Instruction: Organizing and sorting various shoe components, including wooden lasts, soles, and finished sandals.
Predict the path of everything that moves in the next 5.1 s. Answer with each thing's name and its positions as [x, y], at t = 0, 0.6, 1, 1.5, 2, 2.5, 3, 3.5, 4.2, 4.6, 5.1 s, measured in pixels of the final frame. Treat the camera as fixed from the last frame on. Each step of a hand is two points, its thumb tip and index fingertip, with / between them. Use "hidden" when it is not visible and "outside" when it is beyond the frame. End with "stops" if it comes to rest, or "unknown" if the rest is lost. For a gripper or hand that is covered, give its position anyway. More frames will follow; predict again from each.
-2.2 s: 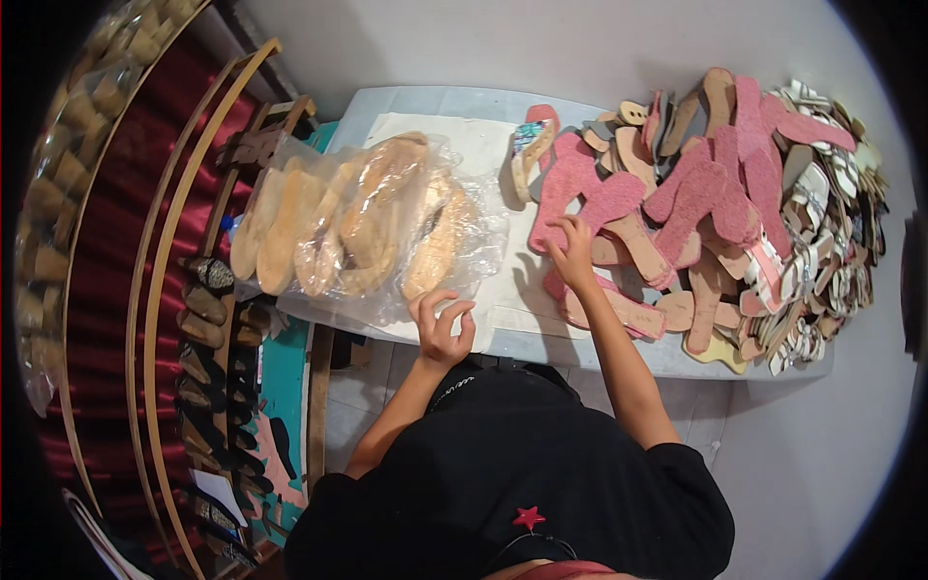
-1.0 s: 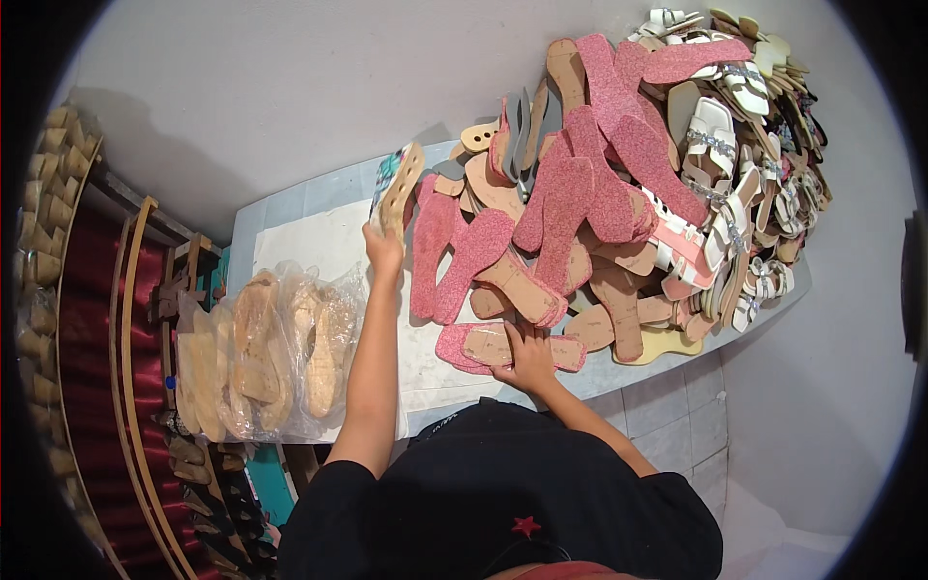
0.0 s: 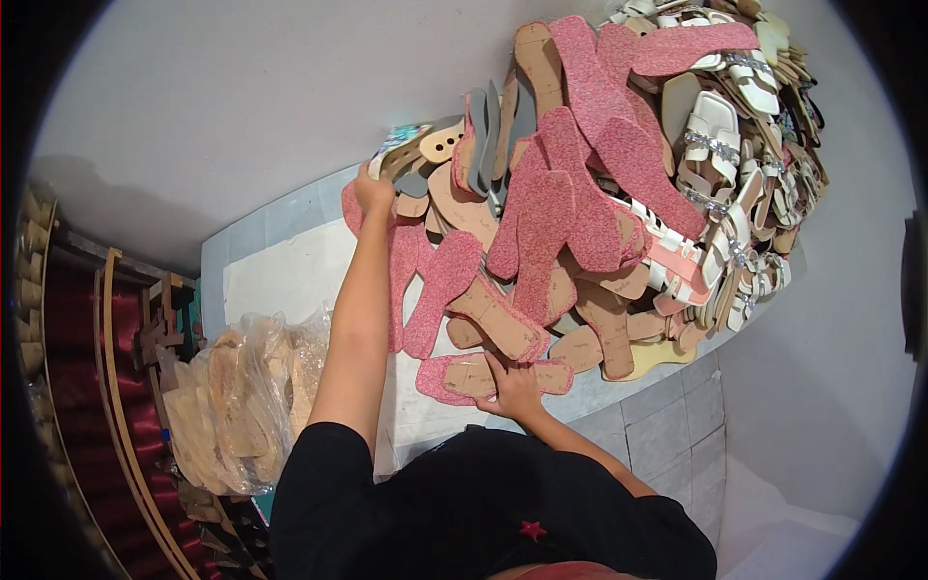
floral wedge sole: [397, 148] [425, 141] [404, 159] stops
stack of tan-backed pink insoles: [492, 378] [492, 378] [492, 378] [492, 378] [496, 368] [499, 363] [466, 371] [540, 269] [505, 291] [471, 266] [471, 266]
bunch of pink and gray insoles: [405, 268] [405, 268] [406, 258] [392, 275] [403, 281] [410, 276] [412, 271] [427, 267] [413, 271] [390, 293] [373, 276]
stack of pink insoles: [442, 290] [442, 290] [442, 290] [442, 290] [442, 290] [442, 290] [442, 290] [442, 290] [442, 290] [440, 311] [455, 278]
left hand: [385, 173]/[371, 161] [410, 175]/[387, 158] [427, 238]/[393, 223] [406, 327]/[381, 303] [412, 322]/[398, 308] [395, 255]/[371, 252] [400, 256]/[388, 256] [412, 243]/[412, 239] [397, 243]/[393, 231] [375, 273]/[369, 257] [354, 270]/[352, 247]
right hand: [480, 396]/[492, 353] [480, 396]/[492, 352] [482, 393]/[495, 355] [480, 386]/[485, 354] [493, 397]/[496, 345] [494, 380]/[505, 347] [495, 382]/[493, 368] [546, 306]/[570, 277] [453, 316]/[466, 289] [431, 336]/[443, 334] [457, 292]/[458, 278]

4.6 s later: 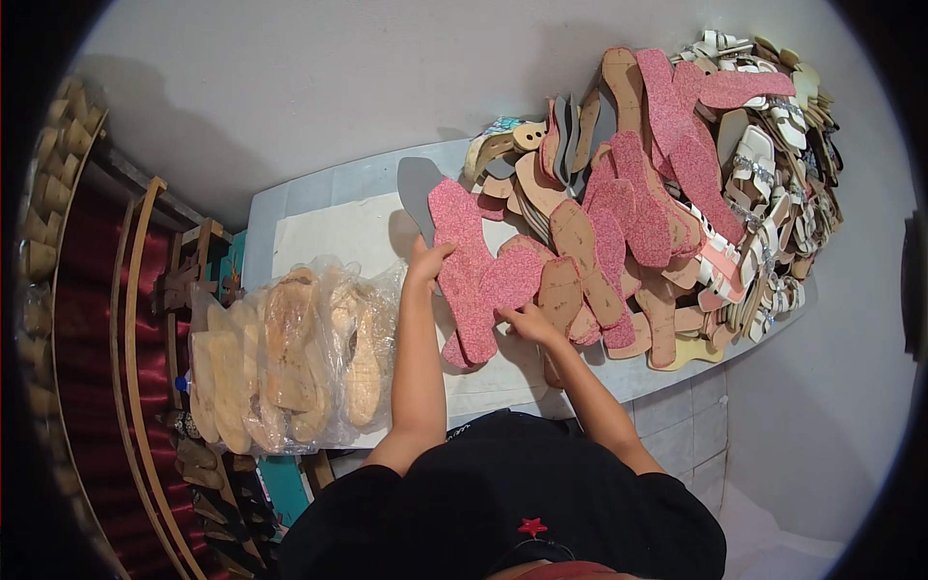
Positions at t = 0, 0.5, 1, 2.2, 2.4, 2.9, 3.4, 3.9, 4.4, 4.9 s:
bunch of pink and gray insoles: [461, 264] [461, 240] [472, 249] [604, 242] [595, 244] [597, 244] [600, 254] [591, 253] stops
stack of pink insoles: [506, 287] [538, 251] [631, 265] [639, 197] stops
single pink insole: [438, 188] [438, 188] [438, 188] [438, 188] [451, 199] [443, 182] [423, 199] [613, 260] [616, 259] [611, 250]
white sandal with silver trim: [764, 241] [764, 241] [764, 241] [764, 241] [764, 241] [764, 241] [764, 241] [764, 241] [764, 241] [787, 252]
left hand: [454, 241]/[445, 227] [450, 227]/[445, 208] [455, 227]/[447, 207] [487, 214]/[487, 219] [469, 208]/[468, 214] [456, 189]/[460, 190] [433, 216]/[419, 215] [610, 275]/[584, 240] [635, 279]/[611, 247] [687, 274]/[681, 257]
right hand: [497, 309]/[505, 311] [541, 263]/[540, 251] [640, 263]/[643, 251] [607, 281]/[638, 265] [597, 281]/[633, 263] [591, 284]/[621, 263] [607, 306]/[635, 285] [640, 363]/[666, 348] [726, 291]/[756, 284] [747, 273]/[776, 271]

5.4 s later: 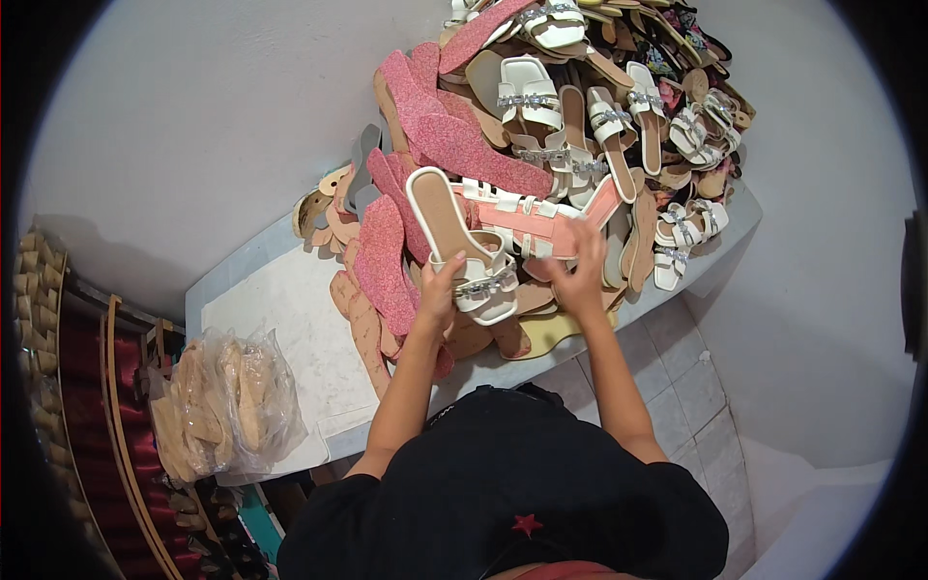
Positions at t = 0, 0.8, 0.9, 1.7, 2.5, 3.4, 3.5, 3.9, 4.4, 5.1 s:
white sandal with silver trim: [461, 246] [440, 264] [441, 265] [325, 364] [273, 412] [155, 367] [152, 353] [160, 336] [191, 326] [204, 329]
white sandal with silver trim: [612, 138] [630, 144] [631, 148] [275, 304] [244, 366] [130, 330] [130, 317] [143, 302] [181, 301] [194, 304]
left hand: [460, 253]/[460, 244] [407, 259]/[437, 249] [408, 261]/[436, 251] [318, 323]/[334, 308] [248, 368]/[278, 347] [132, 334]/[139, 325] [132, 330]/[131, 322] [173, 330]/[143, 306] [200, 319]/[176, 304] [213, 326]/[190, 308]
right hand: [544, 261]/[569, 221] [609, 188]/[641, 179] [606, 192]/[637, 182] [346, 332]/[333, 280] [261, 312]/[255, 283] [150, 342]/[155, 329] [148, 328]/[153, 314] [160, 314]/[167, 302] [180, 309]/[194, 304] [199, 302]/[212, 302]

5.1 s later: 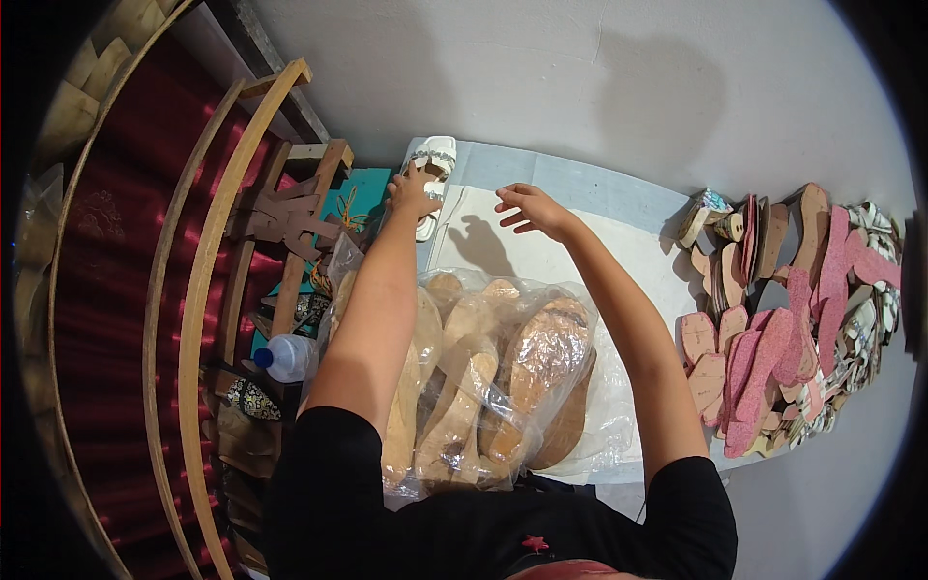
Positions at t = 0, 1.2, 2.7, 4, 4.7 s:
pair of white sandals with silver trim: [857, 316] [857, 316] [849, 320] [860, 339] [547, 142]
left hand: [437, 209]/[409, 161] [530, 154]/[505, 133] [823, 359]/[817, 346] [845, 336]/[838, 310] [536, 171]/[512, 151]
right hand: [499, 190]/[499, 197] [584, 203]/[576, 197] [830, 339]/[839, 338] [896, 302]/[900, 250] [559, 152]/[559, 140]

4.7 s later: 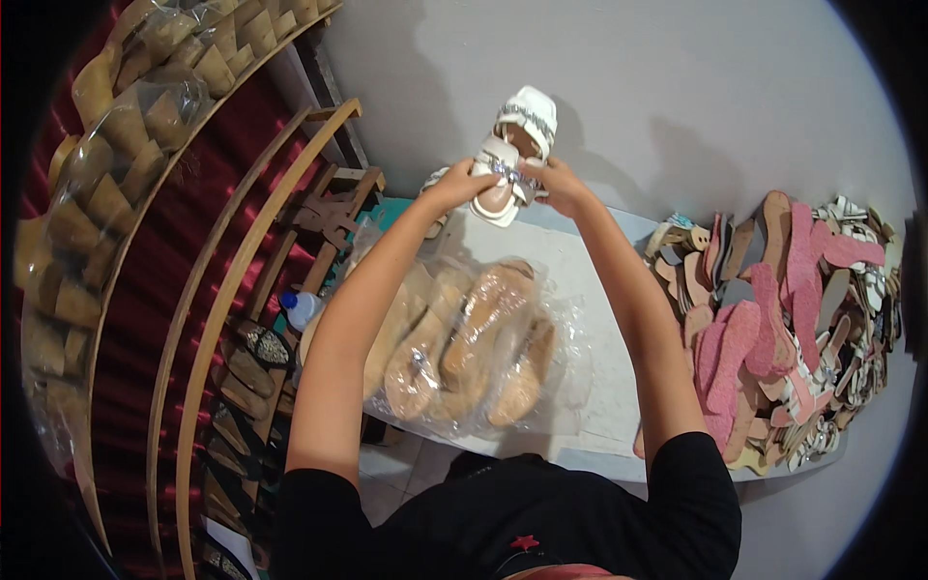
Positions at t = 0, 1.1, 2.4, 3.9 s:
pair of white sandals with silver trim: [513, 157] [477, 207] stops
pink sandal with white straps: [799, 391] [799, 391] [799, 391] [829, 374]
left hand: [506, 176]/[496, 169] [446, 237]/[444, 201] [648, 222]/[642, 197] [783, 357]/[778, 344]
right hand: [525, 166]/[530, 162] [481, 218]/[490, 221] [657, 240]/[657, 238] [825, 398]/[837, 380]

